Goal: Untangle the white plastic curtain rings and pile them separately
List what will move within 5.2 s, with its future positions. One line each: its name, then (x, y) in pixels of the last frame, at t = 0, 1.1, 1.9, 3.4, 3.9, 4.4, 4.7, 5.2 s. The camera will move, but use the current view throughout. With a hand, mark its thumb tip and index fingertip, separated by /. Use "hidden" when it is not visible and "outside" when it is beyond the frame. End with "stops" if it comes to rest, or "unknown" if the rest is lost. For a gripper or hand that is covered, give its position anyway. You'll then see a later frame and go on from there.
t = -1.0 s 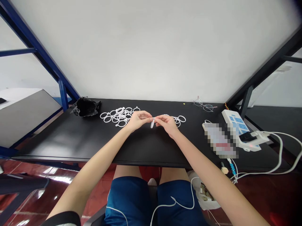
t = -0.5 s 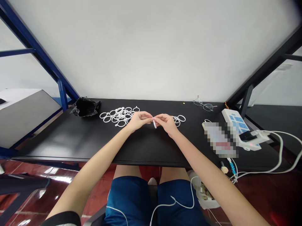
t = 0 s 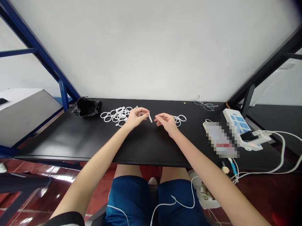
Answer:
white plastic curtain ring: (150, 118) (133, 113) hidden hidden hidden hidden hidden hidden
white plastic curtain ring: hidden hidden (163, 117) (154, 123) stops
left hand: (150, 114)/(149, 113) (134, 112)/(136, 112) (138, 112)/(139, 114) (156, 125)/(155, 120) (157, 126)/(154, 121) (156, 126)/(154, 122) stops
right hand: (155, 116)/(156, 118) (157, 115)/(158, 117) (163, 120)/(159, 119) (152, 122)/(153, 119) stops

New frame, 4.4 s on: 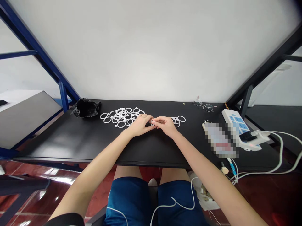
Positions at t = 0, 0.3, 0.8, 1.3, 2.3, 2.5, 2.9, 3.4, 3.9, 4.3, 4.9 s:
white plastic curtain ring: (154, 123) (154, 123) (154, 123) (154, 121) (155, 116) (148, 113) (142, 114) stops
left hand: (156, 127)/(153, 123) (157, 127)/(153, 125) (157, 127)/(153, 125) (156, 125)/(155, 119) (152, 118)/(152, 119) (150, 116)/(150, 118) (142, 116)/(142, 119) (141, 118)/(142, 120) (149, 120)/(149, 121) stops
right hand: (152, 123)/(152, 121) (153, 123)/(152, 122) (152, 122)/(152, 122) (156, 117)/(155, 117) (160, 115)/(158, 115) (161, 115)/(159, 114) (161, 116)/(159, 114) (166, 120)/(161, 116) (165, 124)/(158, 119) (165, 121)/(162, 116) (163, 120)/(160, 113)

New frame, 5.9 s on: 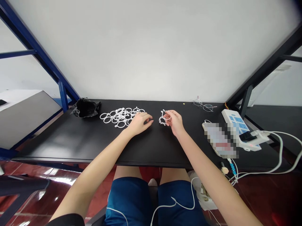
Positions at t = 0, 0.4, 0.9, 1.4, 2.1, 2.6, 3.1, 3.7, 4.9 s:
white plastic curtain ring: (166, 116) (158, 124) (160, 128) (161, 130) (160, 128) (159, 125) (138, 107) hidden hidden
white plastic curtain ring: hidden hidden (163, 119) (163, 119) (163, 119) (163, 119) (162, 120) (159, 118) (153, 121)
left hand: (153, 121)/(153, 119) (160, 127)/(159, 120) (159, 127)/(155, 129) (159, 128)/(155, 131) (159, 127)/(155, 130) (159, 125)/(156, 126) (137, 108)/(135, 110) (145, 113)/(143, 110) (151, 118)/(153, 126)
right hand: (166, 112)/(167, 114) (158, 122)/(159, 123) (156, 126)/(160, 127) (154, 128)/(159, 129) (155, 125)/(159, 127) (157, 122)/(159, 125) (163, 120)/(163, 118) (161, 119)/(161, 119) (154, 120)/(155, 128)

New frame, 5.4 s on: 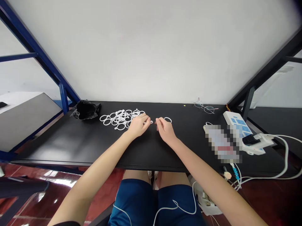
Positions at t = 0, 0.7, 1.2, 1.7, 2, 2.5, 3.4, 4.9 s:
white plastic curtain ring: hidden (155, 124) (159, 120) (151, 123) (151, 124) (150, 126) (129, 112) hidden
white plastic curtain ring: hidden hidden hidden (159, 128) hidden hidden (158, 125) (154, 125)
left hand: (150, 119)/(149, 124) (139, 117)/(137, 116) (158, 128)/(159, 120) (156, 127)/(156, 123) (154, 126)/(153, 127) (152, 126)/(150, 129) (133, 111)/(131, 113) (158, 131)/(160, 127)
right hand: (157, 120)/(156, 126) (155, 125)/(156, 123) (161, 115)/(161, 115) (154, 122)/(156, 120) (151, 125)/(153, 123) (151, 125)/(151, 126) (157, 129)/(155, 128) (153, 125)/(152, 126)

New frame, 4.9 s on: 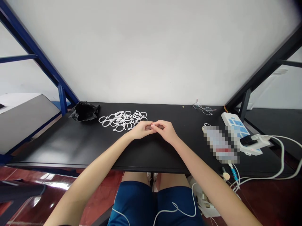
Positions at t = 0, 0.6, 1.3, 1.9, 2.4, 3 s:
pile of white curtain rings: (124, 120) (124, 120) (127, 121) (134, 119) stops
white plastic curtain ring: hidden hidden hidden (148, 131) (152, 123) (150, 123)
left hand: (157, 132)/(159, 128) (133, 110)/(135, 110) (127, 113)/(122, 113) (133, 111)/(132, 110) (133, 130)/(137, 129) (142, 123)/(141, 120)
right hand: (152, 126)/(151, 127) (156, 119)/(155, 119) (154, 123)/(153, 123) (147, 135)/(148, 133) (151, 126)/(151, 128) (150, 126)/(152, 127)

